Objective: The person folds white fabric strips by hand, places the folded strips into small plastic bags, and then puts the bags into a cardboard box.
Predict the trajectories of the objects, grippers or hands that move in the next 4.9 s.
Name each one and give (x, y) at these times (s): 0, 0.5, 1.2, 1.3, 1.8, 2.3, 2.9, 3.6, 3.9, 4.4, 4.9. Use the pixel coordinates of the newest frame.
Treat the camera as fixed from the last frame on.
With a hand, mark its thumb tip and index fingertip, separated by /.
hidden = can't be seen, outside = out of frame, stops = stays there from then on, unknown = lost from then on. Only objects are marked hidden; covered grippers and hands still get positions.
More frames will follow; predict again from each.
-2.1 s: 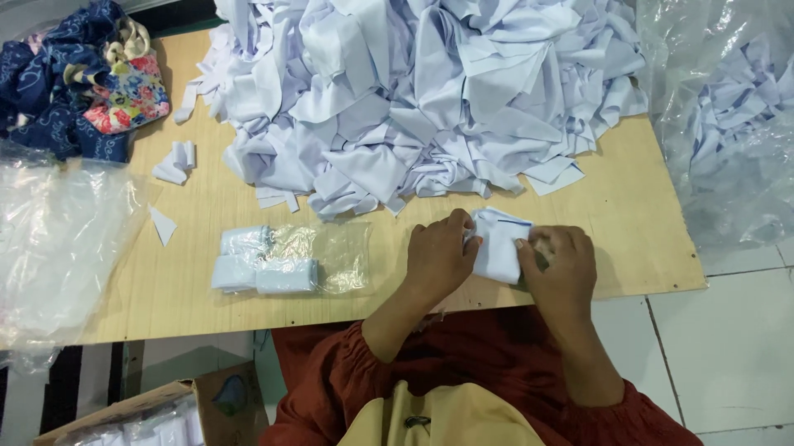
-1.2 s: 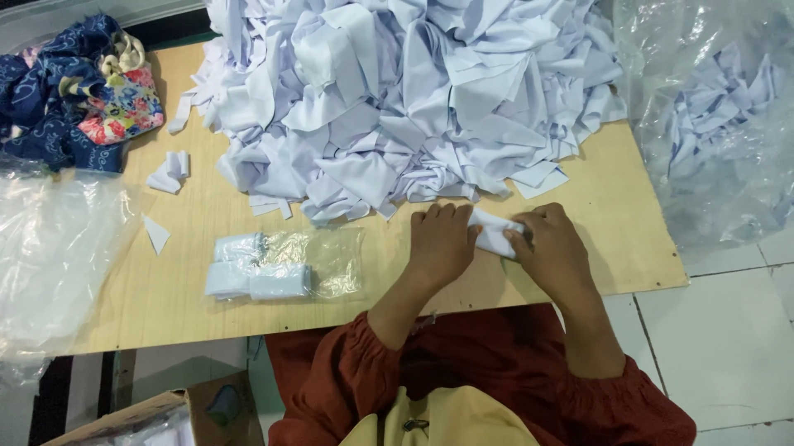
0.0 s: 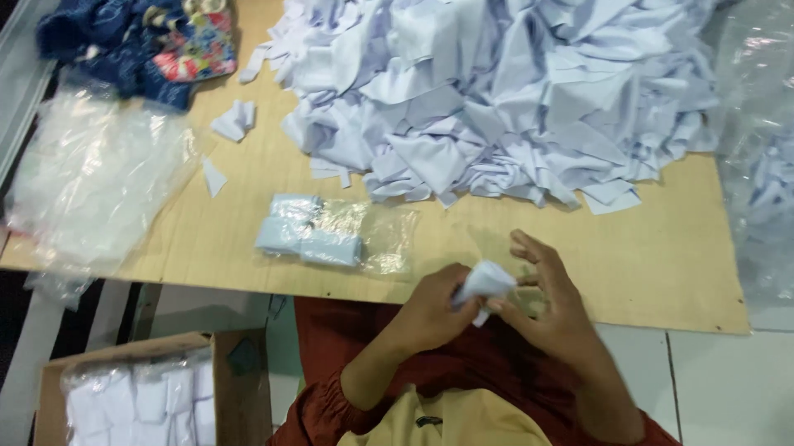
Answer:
folded white fabric strip: (485, 285) (462, 306) (476, 278) (474, 288) (455, 254) (449, 248) (435, 242) (413, 239) (397, 241) (417, 236) (411, 229)
clear plastic bag of folded white strips: (329, 235) (329, 235) (359, 248) (367, 252) (378, 255) (378, 252) (379, 257) (381, 258) (380, 258) (388, 261) (399, 258)
left hand: (481, 298)/(479, 288) (456, 322)/(449, 301) (422, 277)/(419, 279) (430, 282)/(428, 283) (445, 290)/(448, 279) (402, 269)/(406, 258) (457, 298)/(445, 256) (458, 299)/(447, 254) (455, 297)/(432, 256) (418, 247)/(427, 216) (415, 229)/(412, 215)
right hand: (494, 301)/(512, 242) (482, 305)/(480, 288) (491, 273)/(494, 259) (491, 282)/(494, 263) (472, 258)/(491, 245) (463, 249)/(484, 243) (460, 251)/(464, 240) (452, 252)/(450, 241) (445, 252)/(445, 238) (453, 255)/(474, 228) (493, 235)/(511, 208)

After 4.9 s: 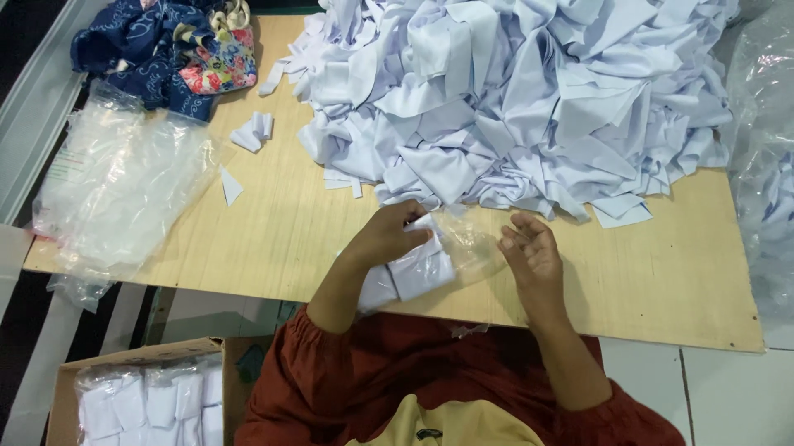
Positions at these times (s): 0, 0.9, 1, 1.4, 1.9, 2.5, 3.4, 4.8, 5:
folded white fabric strip: (423, 235) (450, 248) (451, 250) (448, 249) (447, 249) (445, 248) (448, 243) (512, 199) (509, 199)
clear plastic bag of folded white strips: (411, 264) (454, 275) (454, 279) (451, 278) (456, 274) (456, 271) (462, 269) (488, 219) (488, 221)
left hand: (427, 235)/(424, 222) (454, 226)/(445, 219) (457, 228)/(448, 220) (453, 228)/(444, 221) (447, 218)/(440, 216) (434, 197)/(424, 185) (422, 200)/(435, 197) (453, 218)/(442, 206) (442, 222)/(434, 212)
right hand: (504, 241)/(523, 215) (525, 189)/(537, 168) (503, 184)/(510, 159) (510, 165)/(511, 157) (498, 210)/(509, 204) (505, 215)/(505, 198) (510, 212)/(509, 204) (537, 202)/(541, 208) (535, 200)/(538, 207)

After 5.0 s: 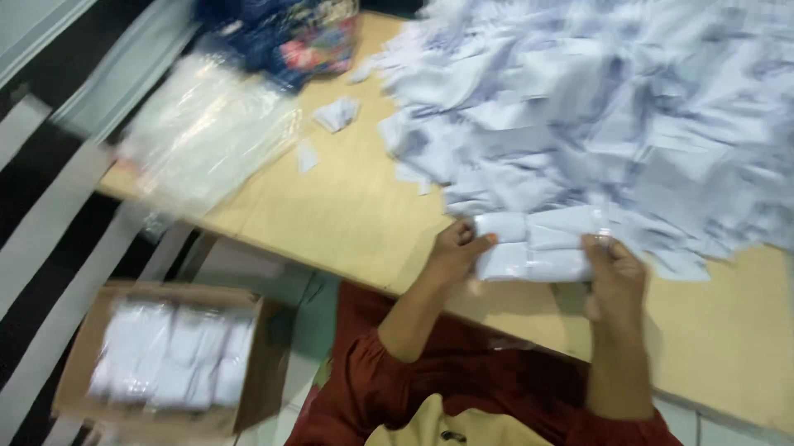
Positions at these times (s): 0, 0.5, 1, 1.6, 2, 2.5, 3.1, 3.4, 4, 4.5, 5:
folded white fabric strip: (562, 228) (331, 173) (149, 295) hidden hidden hidden hidden hidden hidden hidden hidden
clear plastic bag of folded white strips: (536, 245) (316, 208) (144, 326) (172, 372) (129, 350) hidden hidden hidden hidden hidden hidden
empty small clear plastic bag: hidden hidden hidden hidden hidden (205, 151) (226, 112) (385, 211) (425, 227) stops
wide tapered white fabric strip: hidden hidden hidden hidden hidden hidden hidden hidden hidden (420, 91) (566, 94)
left hand: (494, 237)/(485, 227) (259, 243)/(251, 214) (133, 354)/(121, 364) (151, 402)/(113, 410) (66, 286)/(42, 288) (187, 182)/(178, 193) (181, 164)/(185, 174) (325, 224)/(325, 220) (393, 86)/(396, 80) (418, 99)/(407, 93) (489, 116)/(475, 106)
right hand: (586, 235)/(588, 241) (369, 172)/(387, 193) (158, 283)/(160, 283) (187, 335)/(193, 325) (102, 216)/(103, 213) (259, 121)/(264, 114) (310, 89)/(315, 85) (449, 209)/(457, 204) (430, 74)/(433, 74) (431, 80)/(432, 78) (618, 53)/(631, 7)

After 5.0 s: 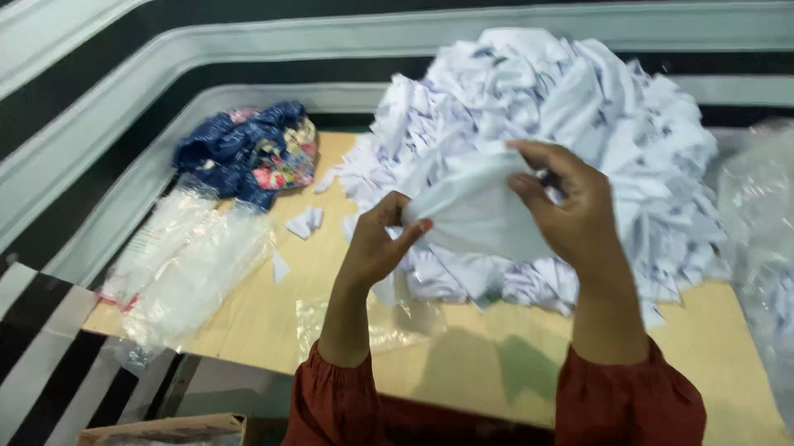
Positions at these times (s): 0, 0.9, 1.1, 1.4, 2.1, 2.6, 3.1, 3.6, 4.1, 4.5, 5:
wide tapered white fabric strip: (481, 204) (541, 358) (560, 360) (563, 361) (521, 353) (512, 365) (555, 375) (551, 373) (556, 372) (560, 375) (561, 377)
left hand: (427, 223)/(415, 215) (489, 352)/(478, 349) (455, 346)/(451, 342) (435, 346)/(451, 341) (435, 340)/(449, 335) (446, 356)/(434, 342) (457, 367)/(451, 341) (462, 359)/(459, 315) (457, 345)/(461, 303) (461, 333)/(472, 301) (470, 326)/(462, 300)
right hand: (507, 177)/(507, 146) (586, 359)/(594, 353) (656, 369)/(664, 359) (678, 373)/(682, 354) (593, 358)/(595, 335) (594, 366)/(608, 364) (676, 376)/(702, 353) (666, 377)/(683, 362) (694, 383)/(709, 374) (678, 386)/(678, 383) (681, 390)/(686, 371)

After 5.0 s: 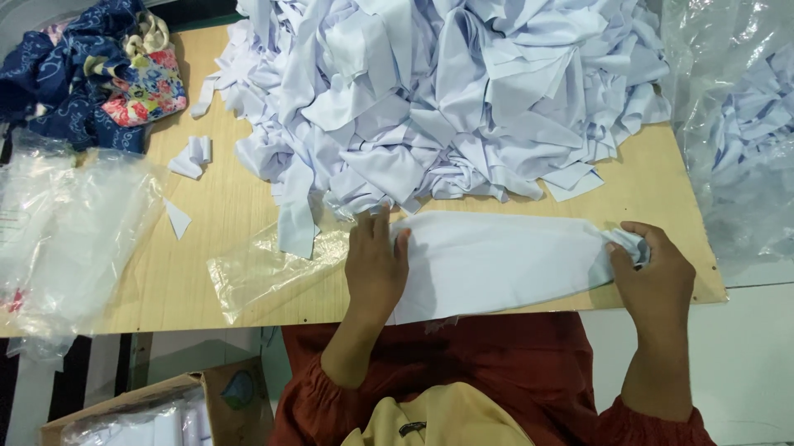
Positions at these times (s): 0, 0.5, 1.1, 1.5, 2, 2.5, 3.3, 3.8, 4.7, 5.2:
wide tapered white fabric strip: (499, 263) (498, 264) (506, 261) (477, 260) (466, 260) (464, 261) (474, 263) (479, 247) stops
left hand: (400, 233)/(387, 206) (385, 227)/(382, 210) (422, 275)/(423, 255) (399, 255)/(413, 251) (418, 259)/(418, 251) (384, 269)/(382, 255) (402, 312)/(404, 307) (411, 246)/(408, 242) (415, 238)/(427, 201) (413, 238)/(424, 221)
right hand: (616, 249)/(621, 229) (610, 247)/(623, 225) (618, 247)/(638, 220) (546, 250)/(568, 209) (547, 258)/(552, 250) (527, 269)/(539, 276) (548, 320)/(529, 296) (543, 273)/(550, 246) (539, 257)/(547, 215) (540, 253)/(546, 224)

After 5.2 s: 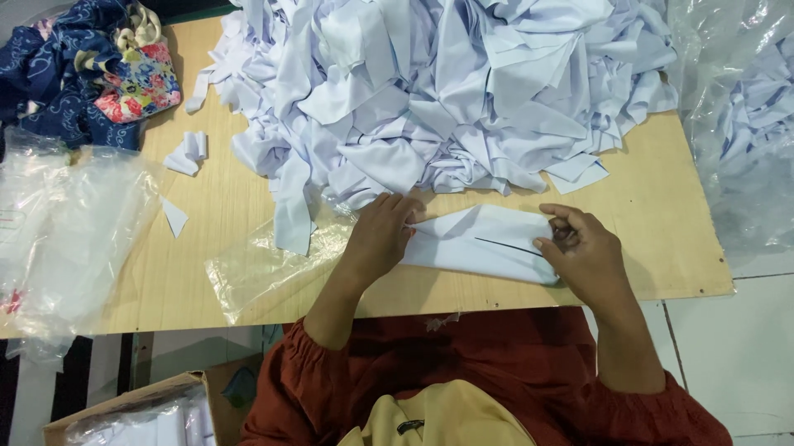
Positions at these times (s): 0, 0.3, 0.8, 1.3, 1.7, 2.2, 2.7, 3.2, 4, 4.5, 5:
wide tapered white fabric strip: (478, 242) (473, 259) (471, 258) (469, 258) (473, 261) (460, 255) (460, 261) (455, 245) (450, 232) (456, 229) (466, 231)
left hand: (409, 232)/(419, 214) (403, 238)/(408, 237) (400, 238)/(406, 239) (406, 256)/(415, 250) (422, 271)/(429, 268) (414, 264)/(429, 244) (471, 312)/(473, 293) (466, 298)/(468, 277) (433, 224)/(434, 217) (450, 236)/(428, 223) (459, 238)/(445, 237)
right hand: (537, 245)/(544, 214) (545, 266)/(534, 262) (542, 277)/(537, 269) (533, 280)/(535, 272) (538, 290)/(532, 274) (516, 318)/(510, 293) (511, 311)/(493, 308) (463, 258)/(454, 232) (462, 232)/(462, 208) (466, 226)/(465, 206) (473, 227)/(474, 209)

